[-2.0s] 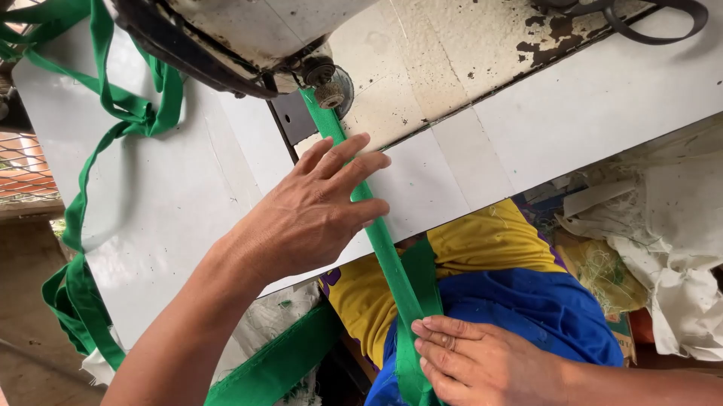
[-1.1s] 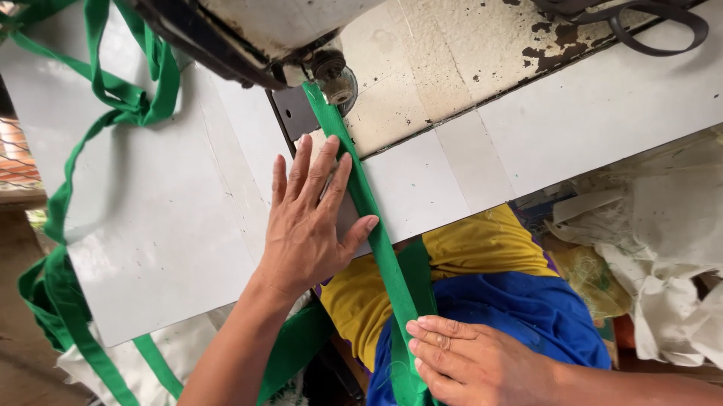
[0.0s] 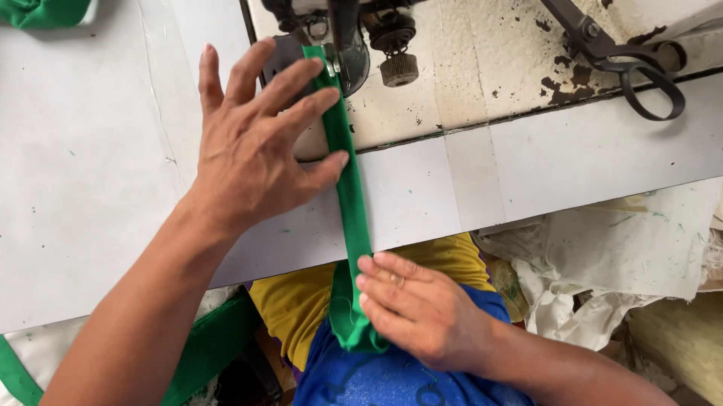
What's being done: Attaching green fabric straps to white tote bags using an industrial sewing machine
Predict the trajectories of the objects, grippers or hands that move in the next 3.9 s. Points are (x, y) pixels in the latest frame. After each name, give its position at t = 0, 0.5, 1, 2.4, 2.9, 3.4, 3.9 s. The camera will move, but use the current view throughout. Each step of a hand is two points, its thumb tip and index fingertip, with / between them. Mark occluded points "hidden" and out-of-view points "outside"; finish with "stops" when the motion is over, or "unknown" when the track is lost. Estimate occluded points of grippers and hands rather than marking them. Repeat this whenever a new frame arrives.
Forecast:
long green fabric strap: (352, 203) (357, 196) (350, 189) (336, 179) (337, 172) (345, 169) (367, 262)
left hand: (345, 156)/(334, 100) (361, 204)/(345, 159) (365, 217)/(341, 179) (335, 148)/(340, 138) (321, 102)/(319, 84) (362, 337)/(322, 262) outside/(403, 381)
right hand: (373, 313)/(363, 299) (377, 302)/(372, 293) (374, 286)/(366, 276) (340, 161)/(336, 159) (357, 134)/(333, 116) (347, 295)/(341, 266) (425, 360)/(415, 363)

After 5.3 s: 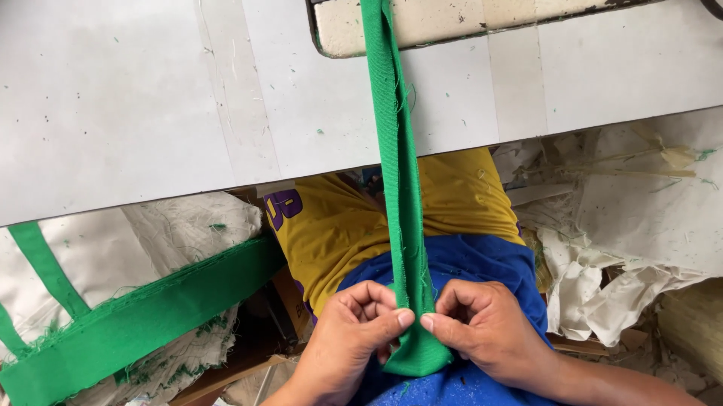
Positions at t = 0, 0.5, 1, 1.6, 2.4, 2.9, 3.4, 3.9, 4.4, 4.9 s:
long green fabric strap: (403, 203) (405, 199) (404, 201) (403, 196) (407, 193) (402, 149) (406, 107) (392, 92) (393, 117) (414, 146)
left hand: (413, 313)/(397, 312) (408, 320)/(389, 336) (417, 327)/(412, 318) (414, 325)/(411, 307) (417, 338)/(414, 318) (403, 260)/(417, 249) (437, 171)/(402, 195) (423, 184)/(405, 191) (421, 213)/(410, 227) (389, 51)/(397, 66)
right hand: (423, 318)/(445, 329) (427, 323)/(449, 339) (423, 327)/(440, 338) (420, 327)/(430, 334) (470, 337)/(453, 322) (425, 307)/(421, 306) (439, 306)/(433, 299) (452, 290)/(440, 282) (447, 294)/(442, 293) (448, 301)/(431, 290)

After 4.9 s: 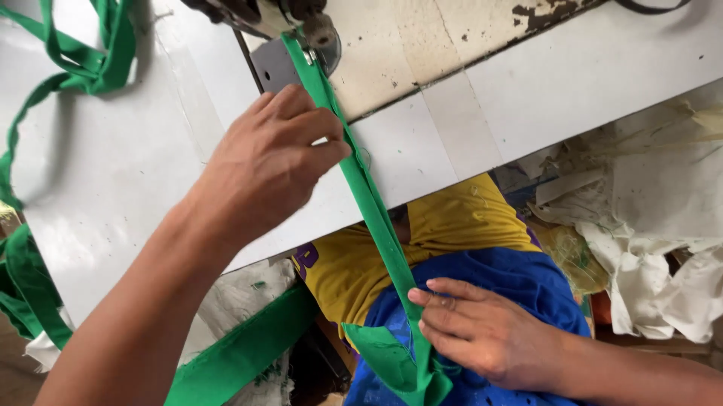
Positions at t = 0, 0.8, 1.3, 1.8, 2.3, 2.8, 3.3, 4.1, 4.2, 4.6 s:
long green fabric strap: (371, 209) (368, 213) (355, 206) (367, 221) (355, 196) (343, 175) (346, 169) (328, 147) (324, 152) (315, 134)
left hand: (325, 141)/(335, 150) (334, 138)/(318, 168) (327, 115)/(323, 100) (357, 185)/(344, 149) (367, 202)/(349, 168) (338, 130)/(319, 94) (350, 165)/(338, 142) (323, 108)/(312, 97) (320, 96)/(308, 86) (286, 93)/(284, 91)
right hand: (436, 341)/(423, 330) (430, 356)/(424, 346) (419, 374)/(405, 362) (419, 332)/(411, 327) (405, 326)/(401, 322) (370, 250)/(365, 246) (373, 231)/(363, 222) (336, 146)/(335, 143) (329, 132)/(330, 131) (330, 86)/(315, 92)

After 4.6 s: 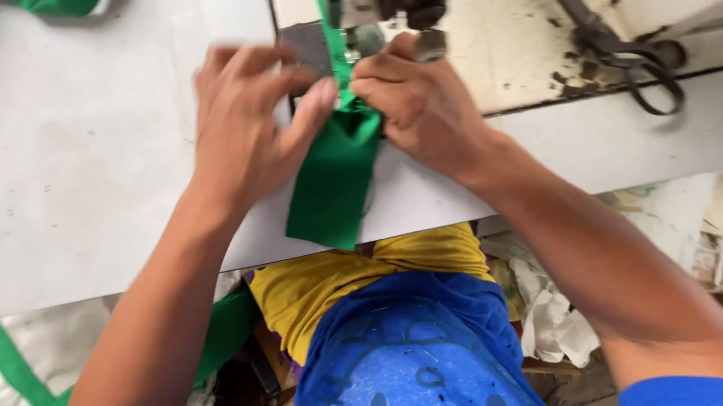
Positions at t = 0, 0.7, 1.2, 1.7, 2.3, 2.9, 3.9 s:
long green fabric strap: (345, 141) (376, 173) (378, 174) (375, 173) (369, 173) (368, 181) (358, 192)
left hand: (333, 91)/(320, 86) (395, 259)/(391, 289) (401, 255)/(399, 290) (379, 267)/(384, 271) (385, 277)/(378, 299) (390, 294)/(376, 314) (367, 290)/(357, 275)
right hand: (372, 94)/(355, 97) (402, 266)/(410, 288) (411, 258)/(405, 265) (402, 265)/(413, 269) (398, 279)/(404, 283) (396, 293)/(393, 282) (378, 291)/(361, 267)

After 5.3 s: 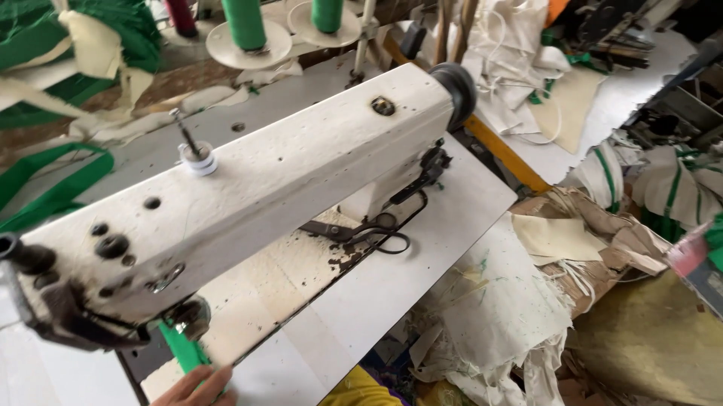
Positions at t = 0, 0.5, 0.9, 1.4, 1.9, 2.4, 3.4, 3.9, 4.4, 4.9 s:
long green fabric strap: hidden hidden hidden (223, 404) (226, 403) (226, 402) (201, 365) (195, 359) (186, 345) (151, 309)

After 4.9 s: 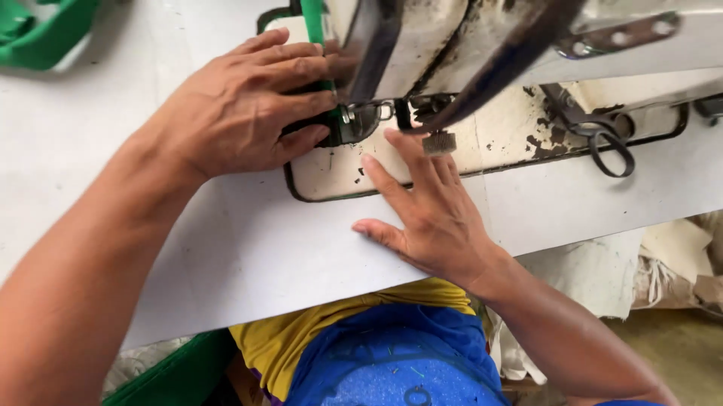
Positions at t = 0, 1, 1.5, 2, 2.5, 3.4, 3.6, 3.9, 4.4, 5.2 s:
long green fabric strap: (323, 68) (309, 19) (279, 67) (285, 60) (287, 62) (296, 72) (296, 76) (292, 64) (224, 12) (6, 247)
left hand: (326, 129)/(347, 98) (321, 91)/(348, 54) (316, 156)/(320, 120) (343, 158)/(336, 112) (351, 160)/(341, 112) (353, 159)/(342, 112) (359, 157)/(342, 111) (363, 151)/(346, 103) outside outside
right hand: (353, 221)/(366, 157) (373, 192)/(383, 151) (366, 197)/(384, 156) (380, 184)/(383, 153) (390, 179)/(384, 155) (395, 179)/(387, 156) (394, 180)/(388, 159) (397, 186)/(381, 153) (402, 190)/(393, 167) (411, 161)/(406, 144)

